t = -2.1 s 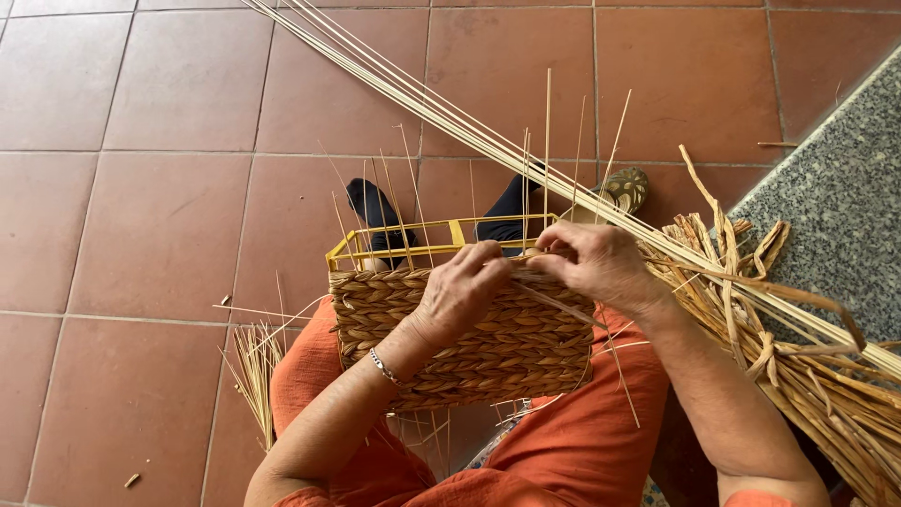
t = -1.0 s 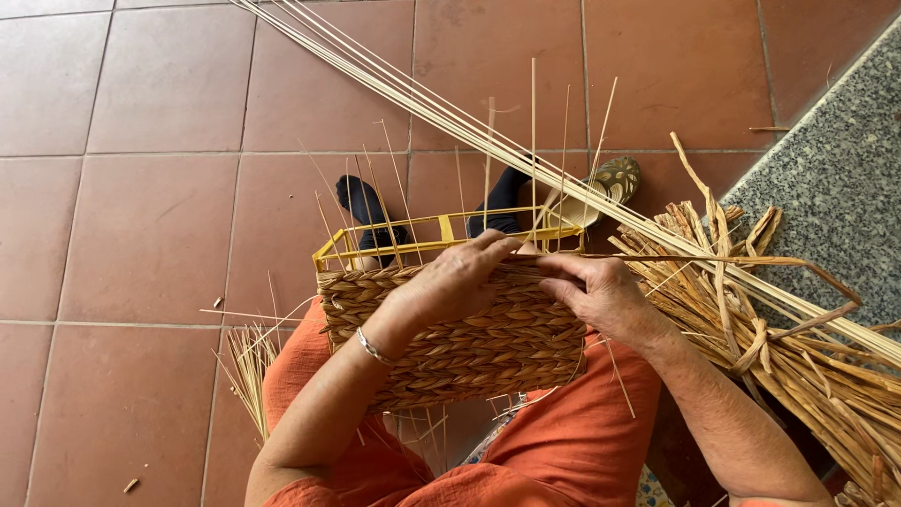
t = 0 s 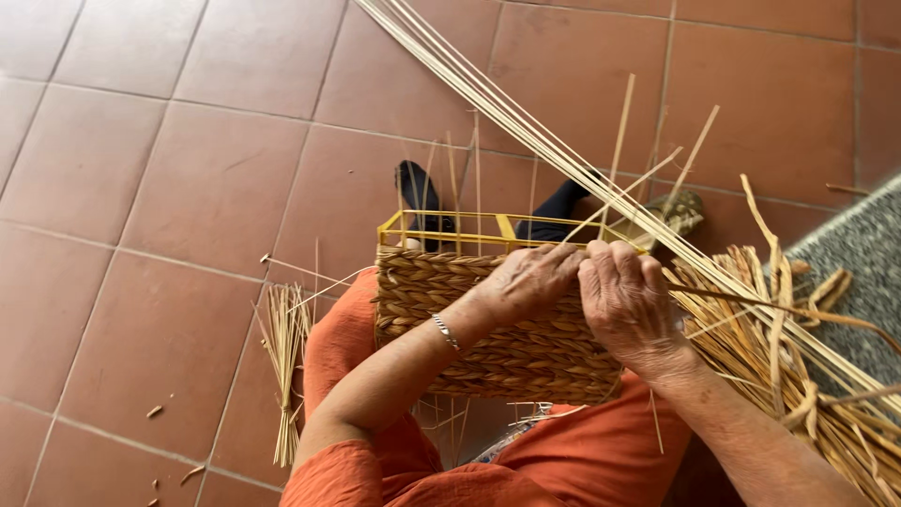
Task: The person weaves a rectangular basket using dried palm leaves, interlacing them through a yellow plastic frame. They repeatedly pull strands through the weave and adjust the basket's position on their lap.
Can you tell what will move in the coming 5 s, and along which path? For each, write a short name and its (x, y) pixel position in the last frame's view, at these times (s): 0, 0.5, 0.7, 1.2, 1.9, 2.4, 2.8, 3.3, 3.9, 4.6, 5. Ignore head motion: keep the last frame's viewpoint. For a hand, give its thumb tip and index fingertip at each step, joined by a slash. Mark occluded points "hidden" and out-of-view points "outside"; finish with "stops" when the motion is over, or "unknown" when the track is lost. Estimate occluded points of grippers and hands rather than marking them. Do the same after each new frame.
long dried palm strand: (767, 306) (649, 340) (649, 340) (648, 340) (648, 340) (650, 346) (640, 337) (703, 321) (684, 307) (827, 292) (796, 278)
left hand: (565, 282)/(583, 256) (577, 294)/(586, 246) (578, 264)/(584, 244) (559, 282)/(561, 275) (561, 264)/(561, 252) (563, 265)/(560, 255) (561, 275)/(564, 267) (545, 301)/(554, 294) (552, 258)/(566, 230) (592, 279)/(587, 269) (566, 283)/(580, 280)
right hand: (594, 276)/(593, 265) (596, 266)/(601, 268) (592, 261)/(596, 257) (580, 262)/(602, 271) (709, 324)/(715, 327) (776, 264)/(772, 258) (732, 240)/(727, 238) (577, 276)/(590, 273) (622, 329)/(630, 319) (665, 264)/(668, 266) (604, 272)/(638, 266)

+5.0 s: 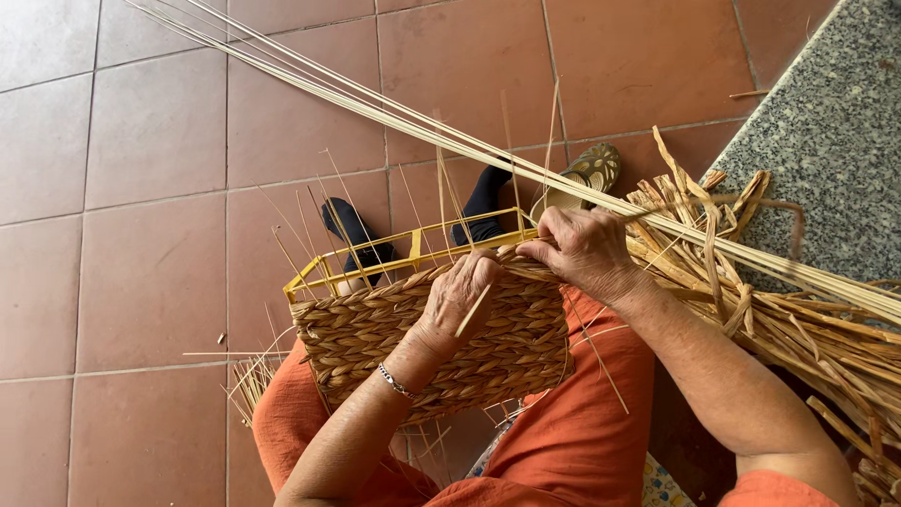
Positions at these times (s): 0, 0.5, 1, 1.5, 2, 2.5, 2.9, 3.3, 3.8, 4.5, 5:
long dried palm strand: (690, 204) (729, 256) (722, 263) (613, 273) (719, 261) (736, 275) (619, 281) (646, 285) (596, 284) (707, 262) (721, 263)
tapered dried palm strand: hidden hidden hidden hidden hidden (687, 276) (639, 220) (692, 264) (667, 234) (526, 159) (520, 171)
left hand: (488, 275)/(496, 269) (496, 244)/(496, 217) (522, 281)/(529, 246) (528, 263)/(534, 232) (511, 270)/(515, 262) (516, 242)/(510, 215) (511, 237)/(507, 211) (514, 237)/(506, 209) (521, 244)/(524, 225) (519, 257)/(521, 240) (514, 272)/(527, 246)
right hand: (519, 253)/(549, 237) (551, 270)/(555, 257) (544, 252)/(544, 245) (542, 250)/(549, 254) (536, 253)/(558, 247) (730, 296)/(742, 279) (687, 268)/(659, 284) (765, 299)/(757, 289) (611, 302)/(612, 278) (540, 283)/(533, 267) (565, 239)/(566, 230)

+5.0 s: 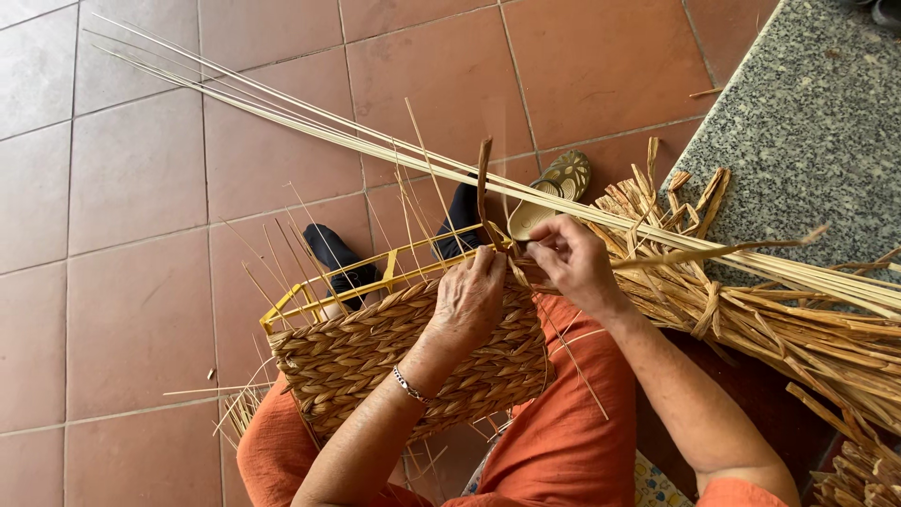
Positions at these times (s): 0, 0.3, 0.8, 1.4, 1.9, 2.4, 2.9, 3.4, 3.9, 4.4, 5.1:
long dried palm strand: (683, 256) (665, 250) (696, 252) (696, 238) (687, 142) (647, 163) (557, 121) (635, 158) (549, 194) (496, 390) (504, 406)
tapered dried palm strand: (483, 183) (478, 230) (546, 278) (564, 263) (625, 257) (623, 270) (675, 261) (355, 301) (448, 243) (526, 195) (507, 225)
left hand: (487, 282)/(497, 256) (490, 295)/(491, 256) (511, 293)/(501, 250) (500, 275)/(502, 255) (500, 265)/(496, 263) (519, 244)/(527, 239) (534, 236)/(526, 241) (491, 282)/(499, 278) (508, 315)/(514, 303) (487, 233)/(502, 218) (457, 280)/(451, 278)
right hand: (532, 246)/(532, 236) (523, 233)/(531, 243) (518, 245)/(514, 237) (564, 214)/(559, 203) (677, 154)/(694, 152) (650, 163)/(666, 170) (568, 283)/(548, 283) (535, 250)/(535, 240) (523, 242)/(527, 242) (519, 253)/(506, 253) (515, 263)/(510, 252)

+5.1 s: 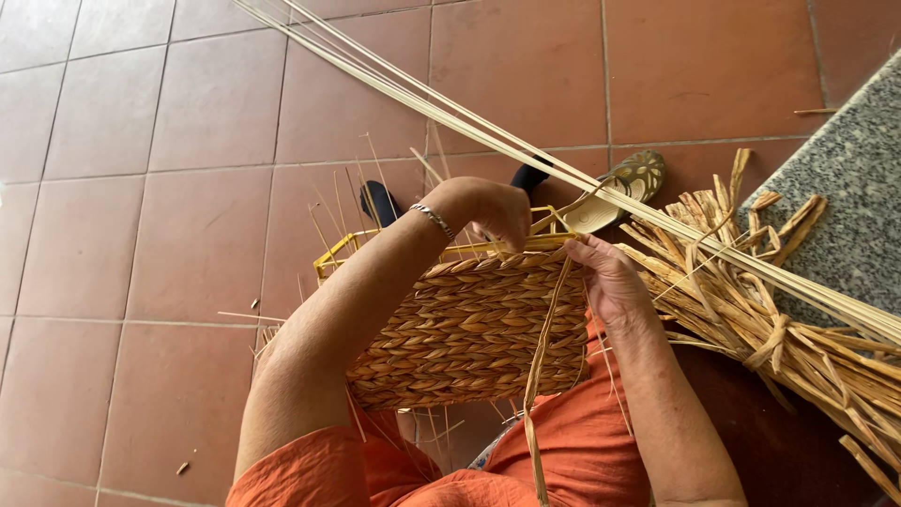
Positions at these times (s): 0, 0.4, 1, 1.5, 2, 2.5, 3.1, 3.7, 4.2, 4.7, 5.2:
woven basket with yellow frame: (456, 318) (463, 321) (465, 327) (468, 312) (551, 331) (474, 324) (473, 322) (473, 322) (479, 317) (475, 301) (473, 303)
long dried palm strand: (534, 380) (545, 384) (543, 382) (538, 367) (534, 381) (534, 381) (534, 381) (534, 381) (534, 381) (530, 360) (527, 360)
tapered dried palm strand: (577, 201) (611, 201) (616, 199) (620, 197) (756, 203) (410, 344) (429, 349) (429, 349) (429, 349) (494, 344) (501, 342)
dried palm strand with pale tip: hidden hidden hidden (749, 226) (708, 232) (871, 256) (618, 326) (388, 352) (417, 265) (388, 270) (411, 283)
left hand: (511, 251)/(504, 249) (533, 264)/(537, 240) (595, 246)/(629, 191) (596, 176)/(592, 174) (702, 171)/(717, 135) (435, 338)/(430, 321) (632, 341)/(628, 312) (110, 221)/(147, 265) (431, 261)/(451, 226) (496, 257)/(515, 234) (504, 258)/(527, 221)
right hand: (573, 246)/(569, 236) (580, 246)/(584, 242) (588, 250)/(577, 250) (589, 251)/(579, 234) (662, 276)/(678, 280) (874, 287)/(868, 287) (657, 420)/(655, 436) (731, 362)/(740, 334) (600, 252)/(578, 234) (566, 267)/(553, 245) (564, 269)/(552, 245)

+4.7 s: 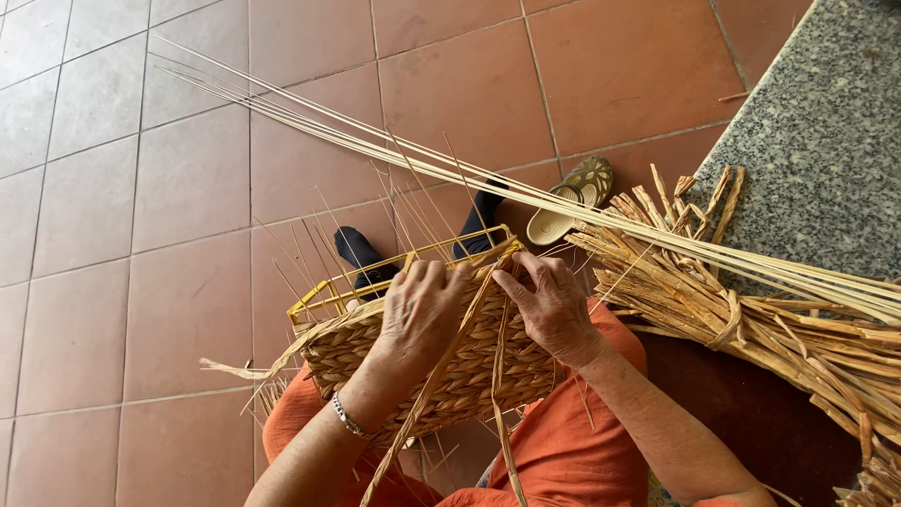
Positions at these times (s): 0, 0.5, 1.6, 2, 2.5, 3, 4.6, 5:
woven basket with yellow frame: (432, 338) (432, 340) (430, 336) (428, 338) (426, 342) (427, 342) (420, 348) (416, 347)
long dried palm strand: (496, 386) (493, 386) (489, 383) (488, 384) (484, 384) (481, 380) hidden (430, 323)
tapered dried palm strand: (429, 383) (440, 379) (442, 371) (437, 372) (430, 351) (427, 348) (365, 181) (233, 278)
dried palm strand with pale tip: (331, 328) (360, 334) (378, 289) (375, 286) (379, 285) (376, 306) hidden hidden
left hand: (444, 292)/(457, 266) (457, 290)/(470, 251) (493, 239)/(475, 256) (495, 242)/(474, 263) (501, 247)/(492, 247) (510, 247)/(496, 237) (507, 261)/(505, 232) (437, 234)/(450, 227)
right hand: (517, 287)/(496, 270) (517, 288)/(496, 270) (513, 292)/(496, 269) (514, 290)/(496, 267) (529, 242)/(523, 242) (516, 252)/(509, 259) unknown

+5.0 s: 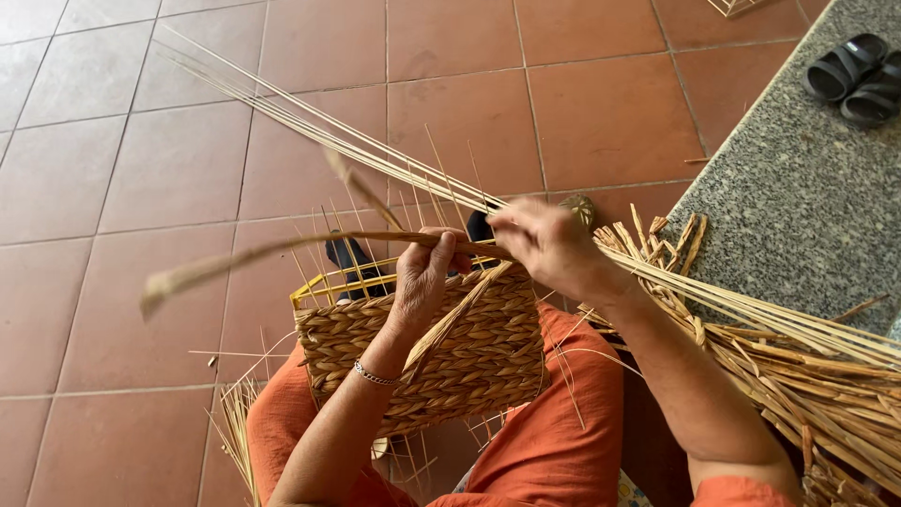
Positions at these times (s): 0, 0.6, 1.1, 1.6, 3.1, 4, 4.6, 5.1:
long dried palm strand: (450, 317) (457, 301) (435, 373) (433, 373) (434, 373) (392, 327) (291, 423) (344, 279)
tapered dried palm strand: (324, 237) (348, 238) (331, 227) (371, 345) (341, 323) (302, 332) (359, 180) (454, 318)
left hand: (453, 239)/(465, 234) (493, 230)/(487, 223) (477, 301)/(470, 260) (425, 340)/(439, 301) (438, 296)/(431, 269) (378, 327)/(376, 323) (455, 250)/(455, 242) (464, 315)/(457, 285)
right hand: (490, 238)/(485, 221) (508, 255)/(500, 248) (496, 256)/(494, 252) (498, 243)/(502, 233) (483, 267)/(487, 263) (476, 278)/(464, 263) (474, 268)/(466, 256) (461, 267)/(462, 264)

